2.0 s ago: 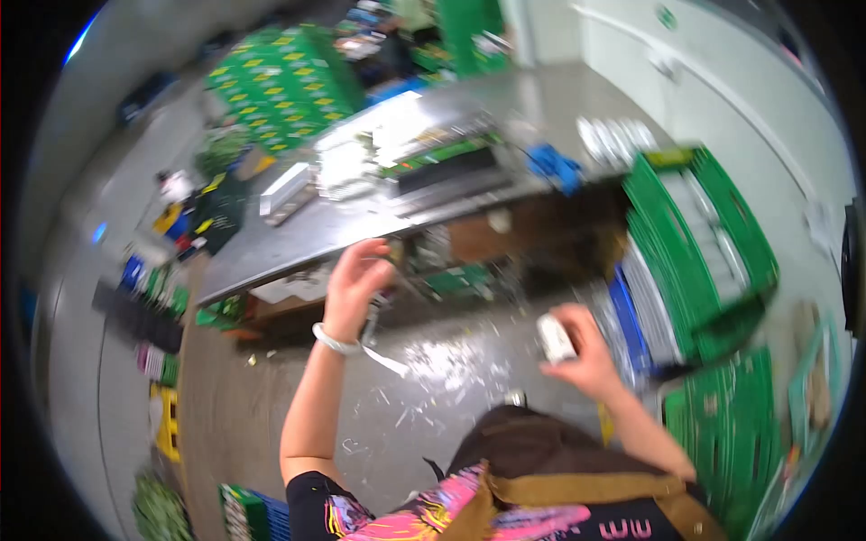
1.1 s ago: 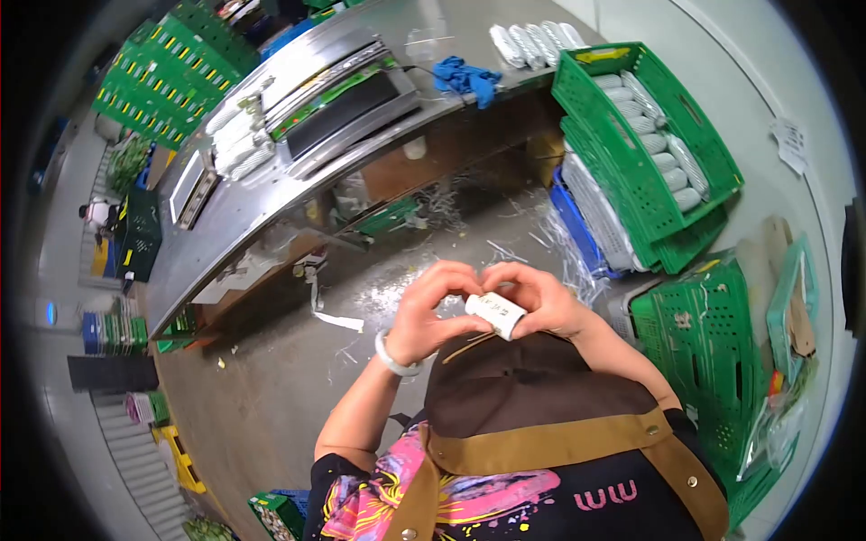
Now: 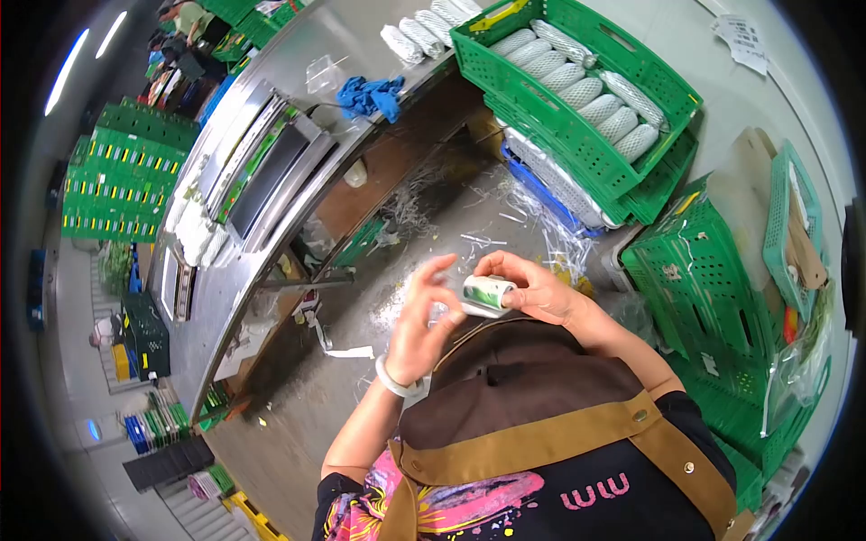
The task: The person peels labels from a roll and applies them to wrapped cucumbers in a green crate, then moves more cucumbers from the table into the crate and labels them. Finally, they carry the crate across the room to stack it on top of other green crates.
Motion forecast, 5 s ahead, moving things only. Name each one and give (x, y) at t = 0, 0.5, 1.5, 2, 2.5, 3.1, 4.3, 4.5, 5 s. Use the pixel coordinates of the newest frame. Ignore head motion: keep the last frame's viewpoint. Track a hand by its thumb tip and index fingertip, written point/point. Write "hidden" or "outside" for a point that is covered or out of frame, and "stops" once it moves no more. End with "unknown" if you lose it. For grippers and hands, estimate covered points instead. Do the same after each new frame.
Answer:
roll of green and white labels: (487, 293) (528, 237) (412, 157) (391, 113) (433, 137) (504, 107) (548, 92) (526, 80) (530, 71)
green and white product label: hidden hidden hidden hidden hidden hidden (641, 79) (633, 126) (629, 161)
left hand: (463, 315)/(456, 308) (517, 228)/(512, 217) (401, 150)/(406, 152) (397, 139)/(397, 119) (446, 141)/(449, 122) (501, 124)/(501, 101) (547, 90)/(551, 71) (523, 75)/(533, 68) (525, 65)/(534, 65)
right hand: (505, 301)/(479, 273) (537, 228)/(538, 218) (561, 224)/(561, 221) (394, 99)/(394, 91) (443, 122)/(438, 110) (518, 89)/(512, 83) (642, 82)/(643, 83) (642, 128)/(643, 128) (631, 159)/(640, 162)

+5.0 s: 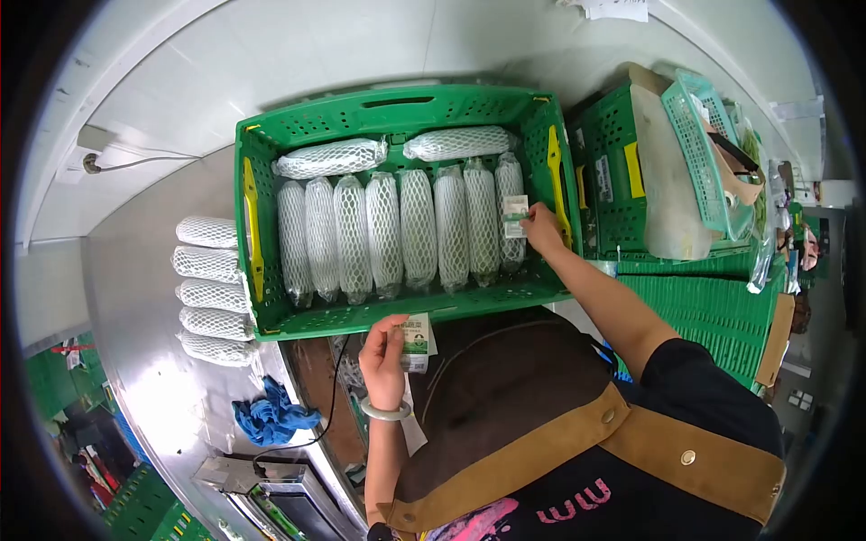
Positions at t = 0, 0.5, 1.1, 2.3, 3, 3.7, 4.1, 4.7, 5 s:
roll of green and white labels: (415, 338) (420, 330) (473, 311) (446, 293) (418, 310) (399, 321) (392, 322) (370, 340) (359, 329)
left hand: (398, 332)/(404, 318) (403, 323)/(406, 309) (457, 278)/(453, 252) (428, 285)/(433, 277) (401, 308)/(397, 293) (376, 318)/(363, 325) (379, 325)/(374, 313) (353, 341)/(346, 351) (347, 335)/(344, 325)
right hand: (521, 221)/(529, 213) (517, 234)/(516, 209) (486, 288)/(492, 278) (475, 238)/(469, 215) (457, 236)/(461, 219) (422, 218)/(425, 201) (411, 276)/(407, 261) (386, 239)/(391, 223) (383, 274)/(374, 262)

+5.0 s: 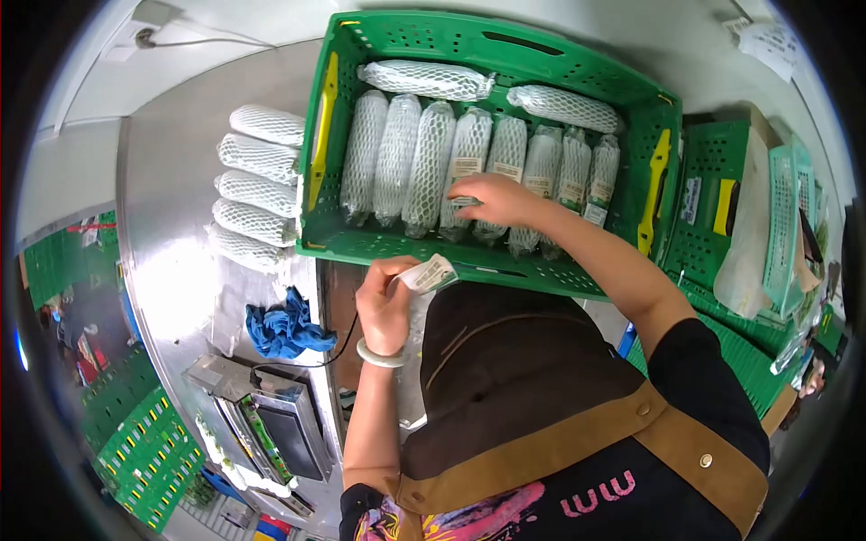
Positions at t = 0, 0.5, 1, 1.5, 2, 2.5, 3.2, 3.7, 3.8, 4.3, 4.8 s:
roll of green and white labels: (428, 276) (407, 298) (400, 278) (376, 281) (369, 265) (344, 280) (365, 245) (378, 261) (378, 254) (421, 233) (438, 270)
green and white product label: hidden hidden hidden hidden hidden hidden (415, 58) (423, 74) (429, 77) stops
green and white product label: hidden hidden hidden hidden hidden hidden hidden hidden hidden (494, 96) (590, 109)
left hand: (411, 278)/(413, 267) (388, 292)/(380, 297) (384, 276)/(382, 267) (365, 278)/(358, 286) (354, 263)/(347, 267) (333, 280)/(329, 277) (352, 243)/(341, 261) (360, 259)/(361, 248) (362, 253)/(362, 239) (393, 239)/(370, 263) (415, 270)/(391, 296)
right hand: (461, 218)/(454, 202) (433, 167)/(440, 150) (403, 251)/(401, 235) (402, 155)/(402, 138) (375, 245)/(373, 228) (364, 155)/(366, 137) (424, 56)/(416, 37) (445, 85)/(436, 65) (443, 90)/(446, 73) (524, 103)/(524, 93) (585, 96)/(584, 98)

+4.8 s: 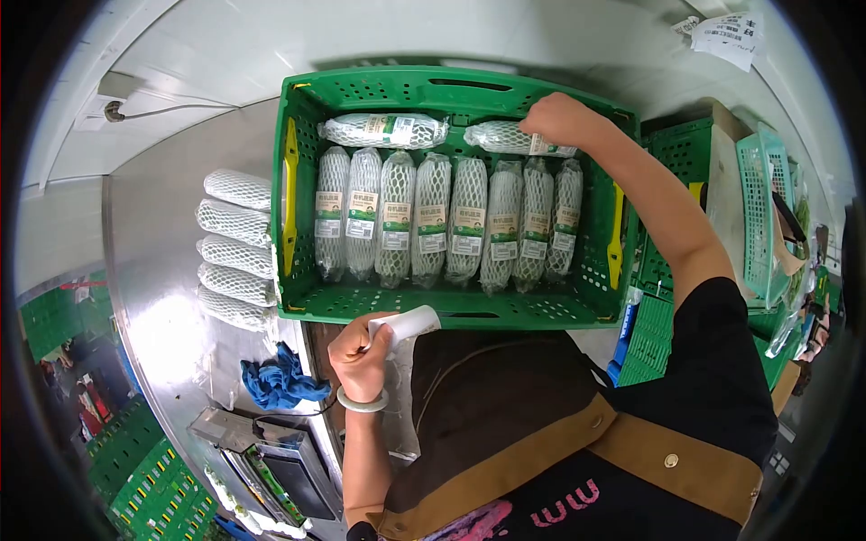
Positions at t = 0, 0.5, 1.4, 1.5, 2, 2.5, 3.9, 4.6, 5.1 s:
roll of green and white labels: (407, 325) (411, 328) (403, 346) (398, 349) (376, 355) (327, 368) (351, 381) (308, 362) (309, 357)
green and white product label: (544, 141) (527, 134) (537, 140) stops
left hand: (387, 328)/(367, 353) (390, 333)/(374, 357) (391, 349)/(390, 342) (388, 353)/(386, 346) (368, 358)/(364, 355) (325, 370)/(318, 366) (344, 384)/(334, 379) (307, 393)/(299, 387) (303, 364)/(299, 357)
right hand: (537, 128)/(537, 129) (539, 137)/(530, 123) (530, 254)/(518, 248) (518, 254)/(505, 248) (455, 252)/(445, 245) (382, 250)/(371, 236) (351, 359)/(340, 342) (297, 350)/(306, 351) (294, 347)/(301, 342)

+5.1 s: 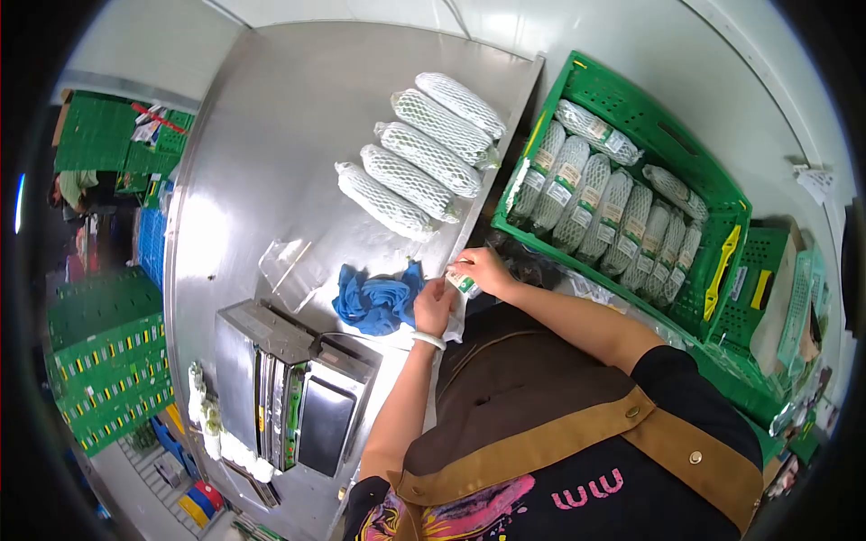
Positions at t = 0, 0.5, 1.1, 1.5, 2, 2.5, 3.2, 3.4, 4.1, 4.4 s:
tan sun visor with black band: (810, 330) (810, 330) (810, 330) (810, 330) (810, 330) (812, 328) (815, 374) (810, 375) (810, 380) (809, 383)
sheet of small round stickers: hidden hidden (810, 280) (810, 280) (810, 280) (810, 280) (810, 280) (810, 280) (795, 314) (819, 357)
left hand: (450, 289)/(444, 280) (446, 298)/(439, 285) (556, 284)/(538, 281) (653, 340)/(647, 332) (592, 349)/(594, 342) (721, 403)/(720, 394) (805, 329)/(809, 325) (798, 316)/(799, 320) (803, 316)/(805, 317) (831, 370)/(834, 362)
right hand: (452, 268)/(457, 267) (450, 265)/(455, 266) (606, 328)/(611, 322) (621, 354)/(614, 346) (655, 399)/(659, 388) (809, 355)/(813, 350) (816, 390)/(823, 388) (813, 393)/(820, 389) (800, 402)/(808, 400) (796, 427)/(804, 424)

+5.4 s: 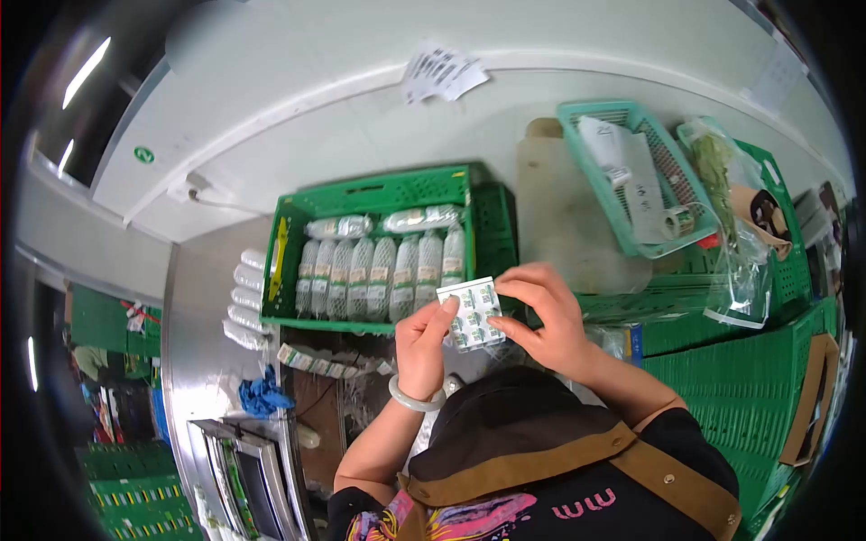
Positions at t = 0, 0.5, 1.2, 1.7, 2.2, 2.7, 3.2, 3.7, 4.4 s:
sheet of small round stickers: (472, 314) (354, 367) (329, 330) (336, 293) (318, 280) (312, 274) (321, 275) (329, 275) (336, 280)
small round sticker: hidden hidden (350, 285) (349, 267) (442, 244) (453, 249) hidden hidden hidden
left hand: (448, 302)/(463, 307) (340, 367)/(356, 364) (333, 330)/(328, 307) (345, 298)/(346, 275) (322, 287)/(329, 269) (316, 278)/(323, 262) (325, 279)/(333, 266) (334, 283)/(340, 263) (341, 283)/(347, 262)
right hand: (495, 314)/(502, 288) (366, 381)/(351, 361) (353, 295)/(353, 290) (353, 268)/(355, 258) (441, 241)/(447, 241) (456, 245)/(462, 241) (339, 279)/(341, 266) (346, 275)/(347, 264) (413, 247)/(412, 245)

